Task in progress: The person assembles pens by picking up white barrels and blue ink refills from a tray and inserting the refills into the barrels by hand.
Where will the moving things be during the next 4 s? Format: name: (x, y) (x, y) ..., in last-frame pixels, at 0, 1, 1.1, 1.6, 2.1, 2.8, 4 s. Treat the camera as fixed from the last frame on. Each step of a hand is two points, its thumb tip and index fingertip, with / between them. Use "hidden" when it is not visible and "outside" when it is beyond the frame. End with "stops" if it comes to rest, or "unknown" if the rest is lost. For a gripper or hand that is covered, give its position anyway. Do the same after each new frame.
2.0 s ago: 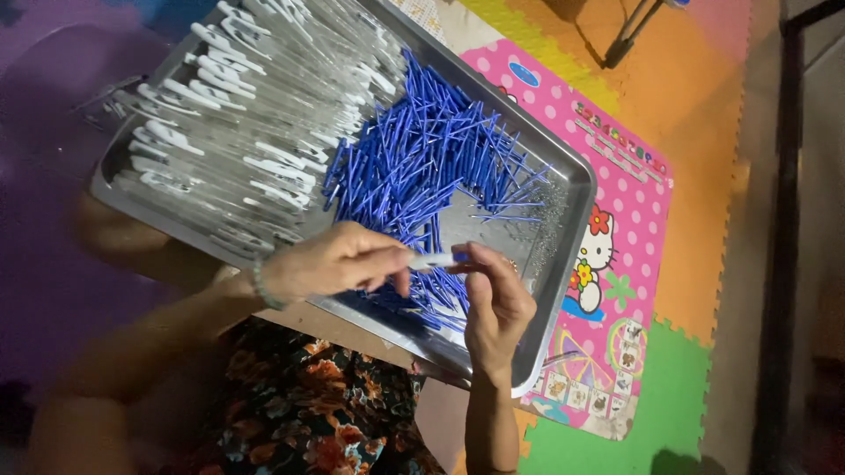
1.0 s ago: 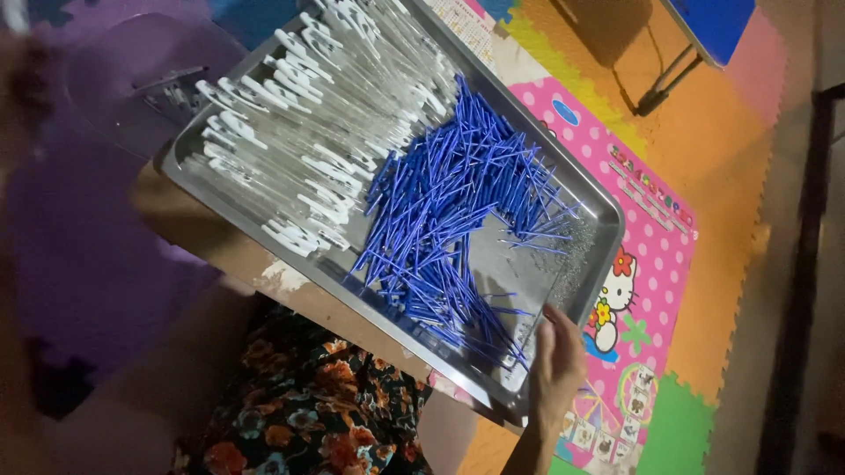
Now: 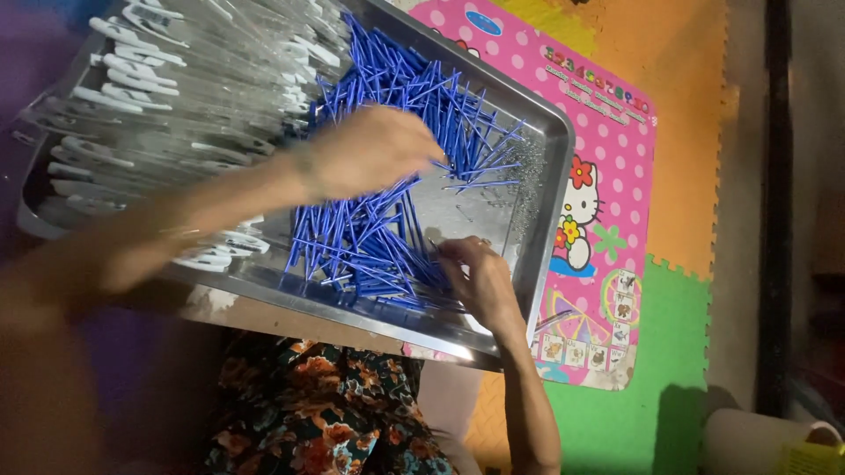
thin blue ink refill: hidden (548, 269) (548, 267) (547, 267) (518, 268) (513, 266) (516, 290)
left hand: (423, 160)/(438, 159) (472, 245)/(478, 242) (472, 250)/(479, 248) (468, 250)/(477, 248) (472, 259)/(480, 245) (243, 109)/(246, 104) (372, 142)/(366, 130)
right hand: (439, 263)/(439, 250) (522, 263)/(515, 246) (517, 261)/(510, 244) (511, 260)/(508, 246) (511, 260)/(486, 249) (507, 272)/(496, 260) (490, 270)/(480, 257)

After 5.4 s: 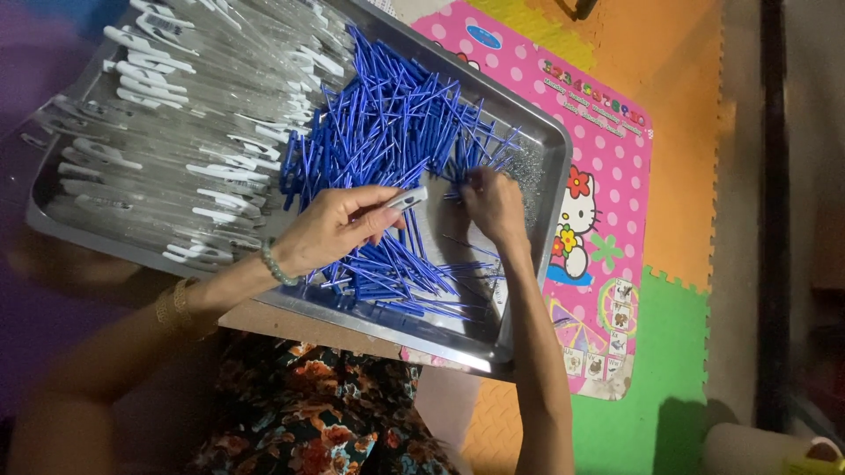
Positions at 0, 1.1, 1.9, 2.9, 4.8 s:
clear pen barrel with white clip: (391, 206) (420, 234) (422, 240) (433, 247) hidden
blue pen plunger: hidden (490, 220) (489, 239) hidden hidden
left hand: (395, 215)/(411, 195) (423, 242)/(442, 221) (422, 254)/(438, 239) (431, 259)/(451, 241) (33, 79)/(67, 99)
right hand: (464, 189)/(469, 178) (491, 221)/(484, 211) (486, 238)/(484, 226) (463, 264)/(478, 237) (499, 270)/(501, 255)

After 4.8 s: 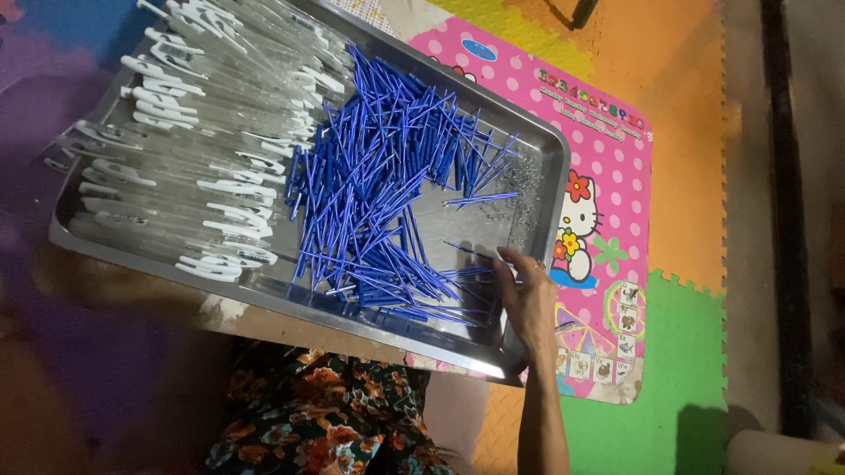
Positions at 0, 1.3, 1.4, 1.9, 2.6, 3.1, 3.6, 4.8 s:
thin blue ink refill: (482, 198) (482, 198) (482, 198) (496, 194) (516, 202) (544, 220) (513, 221) (504, 225)
left hand: (55, 95)/(85, 113) (447, 202)/(445, 190) (456, 206)/(456, 195) (456, 196)/(453, 203) (483, 213)/(488, 207) (472, 200)/(477, 184) (474, 216)/(487, 196) (466, 220)/(482, 207)
right hand: (495, 265)/(497, 250) (476, 221)/(478, 204) (488, 221)/(493, 203) (488, 226)/(494, 222) (482, 221)/(498, 203) (531, 209)/(510, 215) (484, 217)/(484, 213) (475, 222)/(476, 218)

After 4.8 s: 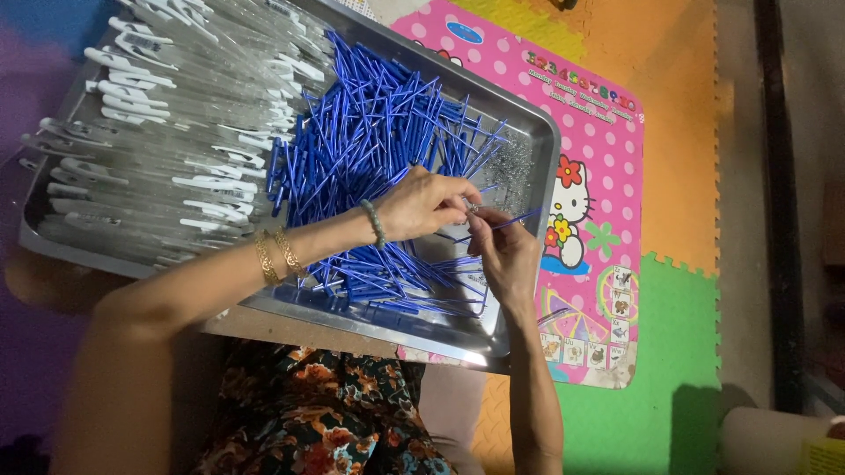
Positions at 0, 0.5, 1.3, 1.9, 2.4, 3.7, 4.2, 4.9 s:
clear pen barrel with white clip: hidden hidden hidden hidden hidden hidden (373, 216) (406, 211)
thin blue ink refill: (502, 224) (504, 230) (538, 226) (513, 228) (502, 233) (482, 227) (466, 230) (465, 206)
left hand: (463, 218)/(478, 203) (460, 214)/(478, 196) (462, 216)/(476, 209) (465, 224)/(479, 214) (320, 150)/(328, 142) (252, 155)/(252, 148) (371, 218)/(379, 209) (413, 222)/(427, 208)
right hand: (472, 220)/(473, 215) (475, 220)/(481, 201) (520, 217)/(524, 214) (484, 220)/(484, 222) (488, 227)/(483, 227) (454, 219)/(451, 220) (428, 221)/(430, 217) (469, 219)/(485, 173)

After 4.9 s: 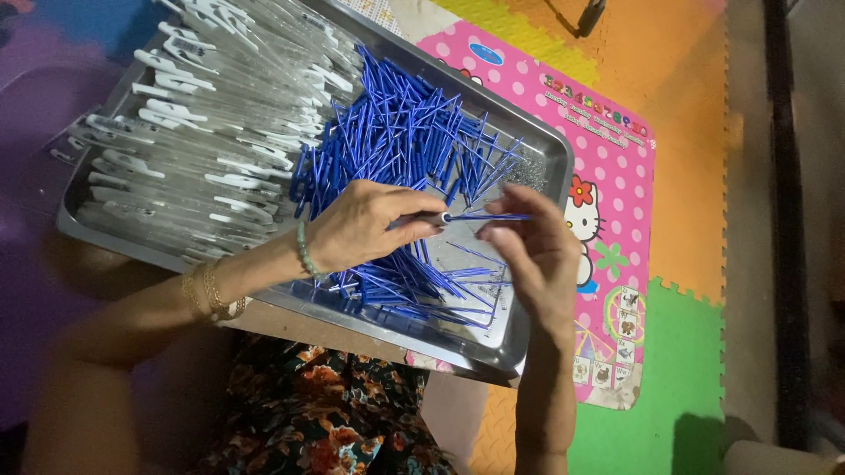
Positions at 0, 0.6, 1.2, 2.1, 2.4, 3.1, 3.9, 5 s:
clear pen barrel with white clip: (425, 219) (435, 199) (430, 196) (437, 199) (425, 174) (424, 197) (425, 217) (432, 229)
blue pen plunger: hidden hidden hidden hidden hidden (456, 217) (482, 223) (491, 236)
left hand: (431, 230)/(445, 218) (441, 209)/(453, 190) (433, 210)/(455, 174) (435, 208)/(453, 179) (434, 187)/(446, 157) (451, 214)/(450, 205) (433, 225)/(450, 207) (430, 239)/(449, 226)
right hand: (488, 230)/(505, 186) (472, 210)/(466, 197) (463, 209)/(472, 192) (478, 198)/(474, 179) (456, 211)/(445, 201) (455, 228)/(460, 213) (511, 232)/(509, 225) (515, 241)/(514, 234)

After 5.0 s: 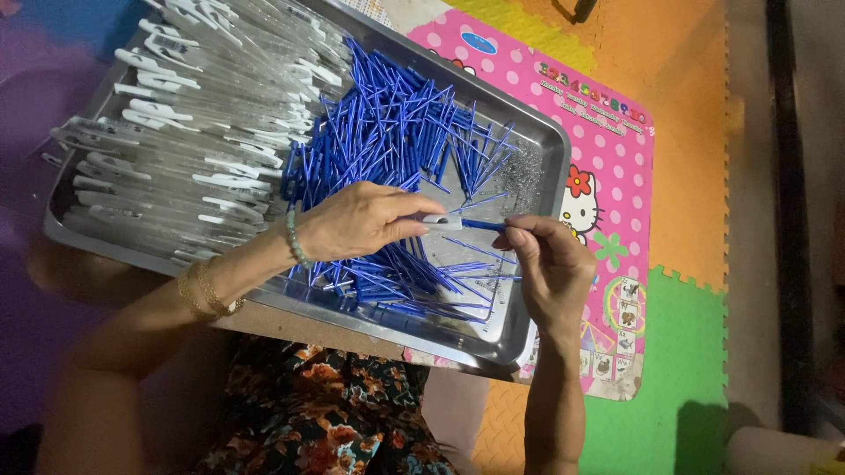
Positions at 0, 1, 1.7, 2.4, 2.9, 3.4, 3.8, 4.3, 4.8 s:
clear pen barrel with white clip: (425, 220) (432, 225) (425, 224) (424, 231) (425, 234) (432, 229) (434, 229) (437, 237) (435, 236)
blue pen plunger: (485, 226) (491, 234) (488, 231) (476, 236) (469, 237) hidden hidden hidden hidden
left hand: (423, 230)/(442, 216) (429, 236)/(450, 222) (425, 232)/(446, 219) (424, 239)/(446, 222) (424, 239)/(445, 224) (432, 237)/(454, 218) (436, 242)/(455, 221) (434, 235)/(436, 253) (431, 236)/(435, 250)
right hand: (508, 230)/(507, 223) (517, 234)/(513, 229) (517, 230)/(515, 226) (494, 233)/(490, 230) (481, 232)/(478, 230) (463, 248)/(475, 214) (471, 239)/(470, 211) (483, 229)/(477, 227) (484, 228)/(475, 228)

